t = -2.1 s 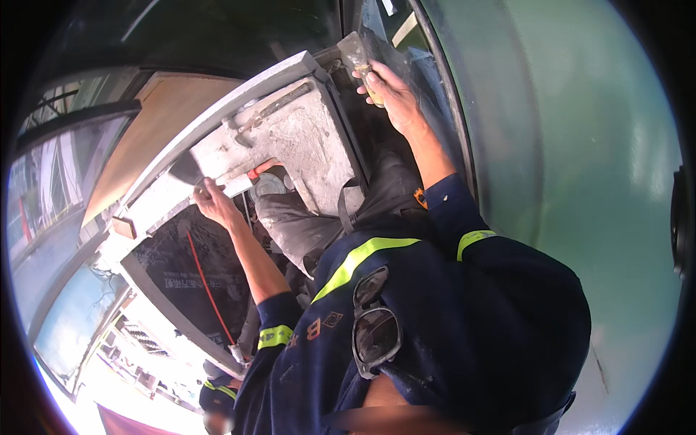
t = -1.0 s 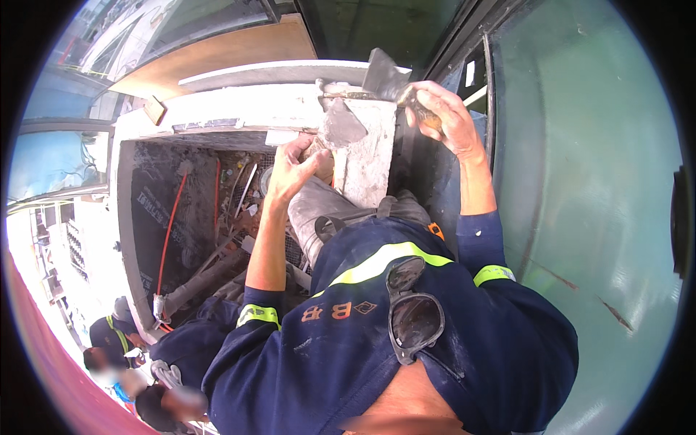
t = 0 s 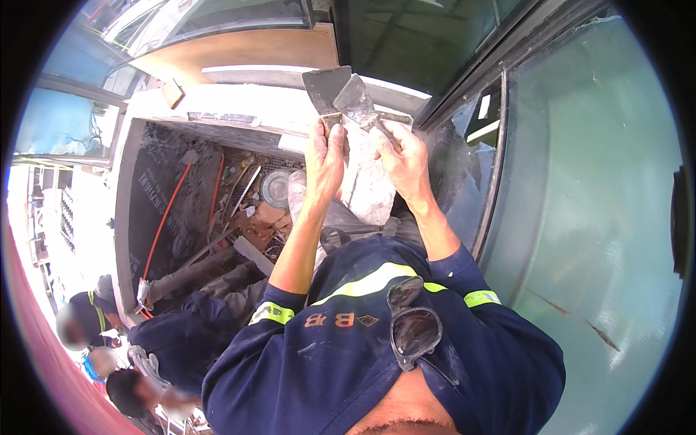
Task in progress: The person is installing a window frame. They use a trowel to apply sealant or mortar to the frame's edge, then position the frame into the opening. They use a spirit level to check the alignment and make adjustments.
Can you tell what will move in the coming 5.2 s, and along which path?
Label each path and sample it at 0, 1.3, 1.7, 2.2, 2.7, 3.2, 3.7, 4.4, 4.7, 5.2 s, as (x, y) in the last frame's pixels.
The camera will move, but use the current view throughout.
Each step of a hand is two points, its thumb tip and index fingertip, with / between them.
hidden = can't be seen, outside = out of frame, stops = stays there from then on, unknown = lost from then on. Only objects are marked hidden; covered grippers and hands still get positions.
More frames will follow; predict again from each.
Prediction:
wide-blade putty knife: (327, 101) (252, 101) (253, 101) (252, 100) (255, 98) (256, 97) (252, 101) stops
narrow yellow-handled putty knife: (368, 114) (414, 128) (409, 137) (399, 136) (397, 140) (397, 136) (392, 130) (400, 140) (388, 138) (394, 139)
left hand: (339, 127)/(340, 125) (272, 104)/(266, 115) (270, 105)/(266, 117) (271, 103)/(254, 110) (271, 106)/(266, 112) (271, 103)/(265, 111) (269, 108)/(262, 115) stops
right hand: (373, 134)/(375, 121) (417, 133)/(418, 128) (417, 139)/(409, 136) (400, 139)/(400, 139) (397, 141)/(399, 144) (399, 139)/(398, 142) (392, 132)/(392, 132) (403, 138)/(414, 141) (389, 137)/(402, 139) (396, 138)/(407, 140)

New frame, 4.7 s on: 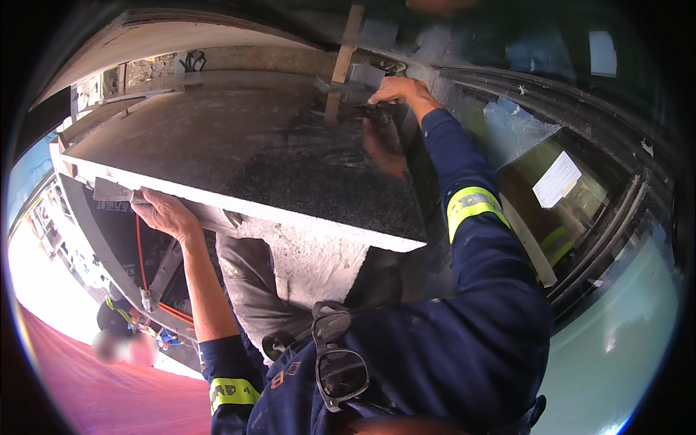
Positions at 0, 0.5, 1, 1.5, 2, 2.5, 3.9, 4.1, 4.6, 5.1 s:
wide-blade putty knife: (119, 192) (118, 193) (118, 195) (117, 195) (125, 187) (137, 170) (179, 315) (188, 322) (157, 320) (174, 328)
narrow yellow-handled putty knife: (370, 103) (379, 105) (372, 101) (385, 102) (330, 84) (300, 59) (185, 358) (194, 366) (210, 428) (216, 379)
left hand: (143, 189)/(147, 187) (144, 190)/(147, 188) (143, 192)/(148, 189) (144, 190)/(148, 189) (149, 179)/(153, 180) (157, 170)/(159, 174) (199, 332)/(195, 315) (207, 339)/(200, 320) (182, 334)/(181, 323) (211, 343)/(213, 337)
right hand: (371, 103)/(392, 104) (382, 105)/(401, 106) (376, 101)/(393, 99) (391, 101)/(394, 97) (337, 84)/(333, 78) (299, 66)/(309, 66) (221, 366)/(184, 373) (232, 375)/(190, 383) outside/(215, 412) (237, 398)/(229, 370)

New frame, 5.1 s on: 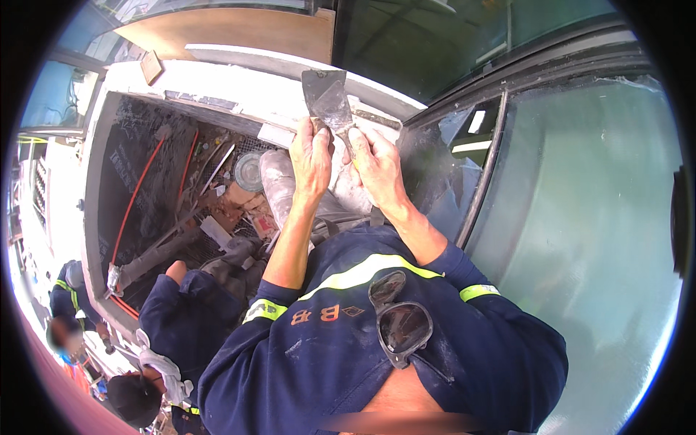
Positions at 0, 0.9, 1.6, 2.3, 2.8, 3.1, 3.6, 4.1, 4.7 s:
wide-blade putty knife: (316, 101) (325, 115) (306, 152) (358, 116) (274, 94) (268, 93) (265, 95) stops
narrow yellow-handled putty knife: (340, 123) (350, 110) (358, 116) (401, 114) (430, 143) (417, 142) (414, 133) (412, 132) (408, 127)
left hand: (322, 132)/(326, 129) (328, 145)/(326, 141) (291, 167)/(298, 168) (354, 134)/(345, 142) (282, 107)/(276, 116) (281, 100)/(260, 107) (281, 102)/(255, 110) stops
right hand: (353, 133)/(341, 133) (362, 123)/(350, 127) (379, 125)/(366, 111) (409, 133)/(413, 118) (431, 154)/(438, 146) (423, 151)/(423, 143) (420, 137)/(416, 132) (420, 135)/(415, 130) (414, 129)/(407, 124)

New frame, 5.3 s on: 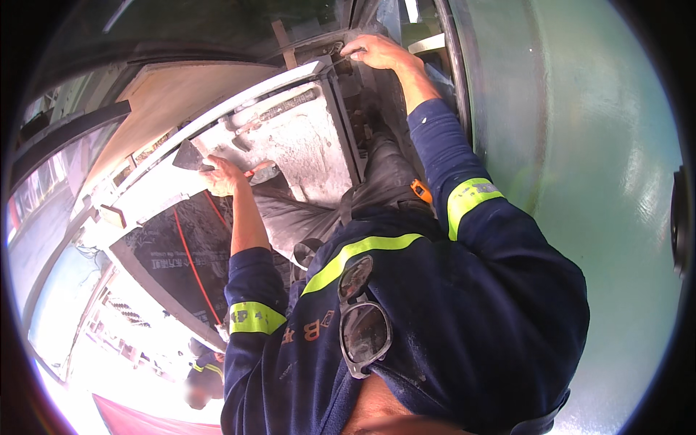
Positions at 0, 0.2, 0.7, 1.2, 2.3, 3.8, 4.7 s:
wide-blade putty knife: (191, 159) (192, 159) (191, 162) (191, 162) (190, 162) (269, 184) (282, 253)
narrow yellow-handled putty knife: (343, 57) (361, 55) (346, 78) (342, 75) (355, 87) (310, 164) (322, 212)
left hand: (207, 153)/(200, 173) (207, 154)/(201, 174) (207, 157)/(201, 177) (207, 156)/(201, 176) (203, 158)/(201, 175) (268, 203)/(277, 206) (265, 274)/(278, 260)
right hand: (353, 56)/(343, 51) (366, 61)/(357, 54) (356, 82)/(351, 72) (351, 77)/(346, 70) (358, 93)/(353, 87) (332, 166)/(311, 161) (325, 208)/(330, 198)

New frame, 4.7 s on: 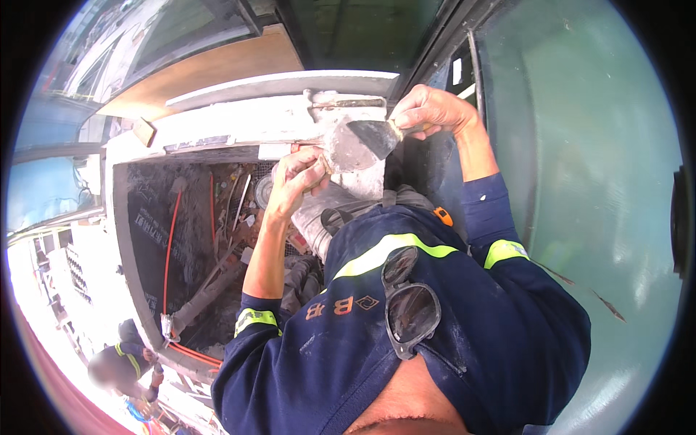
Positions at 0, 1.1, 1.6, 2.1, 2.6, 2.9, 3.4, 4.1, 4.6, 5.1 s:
wide-blade putty knife: (340, 153) (369, 130) (311, 147) (319, 150) (321, 147) (317, 146) (323, 145) (317, 132) (251, 209) (348, 357)
narrow yellow-handled putty knife: (388, 133) (363, 83) (392, 127) (381, 130) (387, 132) (390, 129) (385, 132) (399, 131) (272, 201) (352, 354)
left hand: (316, 163)/(326, 168) (360, 143)/(355, 133) (311, 163)/(312, 173) (318, 167)/(318, 178) (320, 163)/(320, 174) (317, 163)/(318, 174) (322, 160)/(323, 171) (328, 150)/(324, 149) (267, 211)/(269, 208) (347, 345)/(357, 350)
right hand: (397, 120)/(395, 129) (383, 104)/(382, 95) (391, 133)/(393, 126) (378, 134)/(381, 126) (389, 138)/(389, 129) (387, 132)/(390, 124) (385, 137)/(385, 128) (399, 134)/(394, 130) (275, 195)/(272, 191) (248, 211)/(242, 210)

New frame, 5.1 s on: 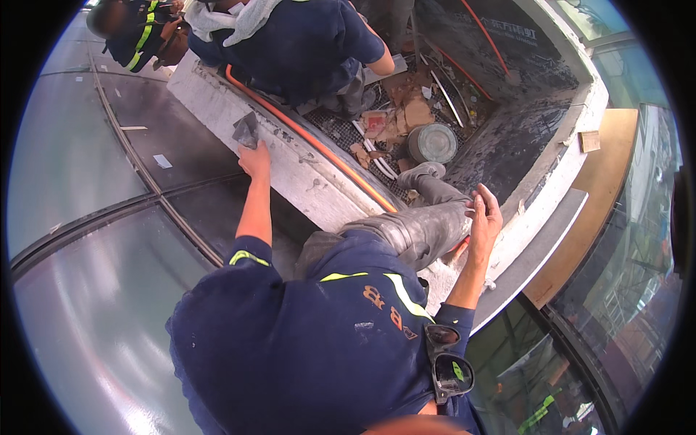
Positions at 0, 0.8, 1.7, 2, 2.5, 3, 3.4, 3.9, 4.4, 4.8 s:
left hand: (263, 139)/(248, 144) (370, 74)/(385, 64) (405, 123)/(404, 116) (430, 161)/(433, 151) (497, 187)/(508, 180) (527, 206)/(538, 193) (521, 204)/(532, 192) (516, 172)/(526, 157) (490, 81)/(492, 55) (438, 68)/(438, 43)
right hand: (478, 197)/(481, 185) (497, 233)/(496, 235) (465, 270)/(466, 268) (452, 269)/(451, 265) (443, 263)/(449, 261) (446, 263)/(453, 262) (451, 260)/(453, 264) (453, 261)/(455, 258) (457, 262)/(453, 263) (457, 258)/(455, 258)

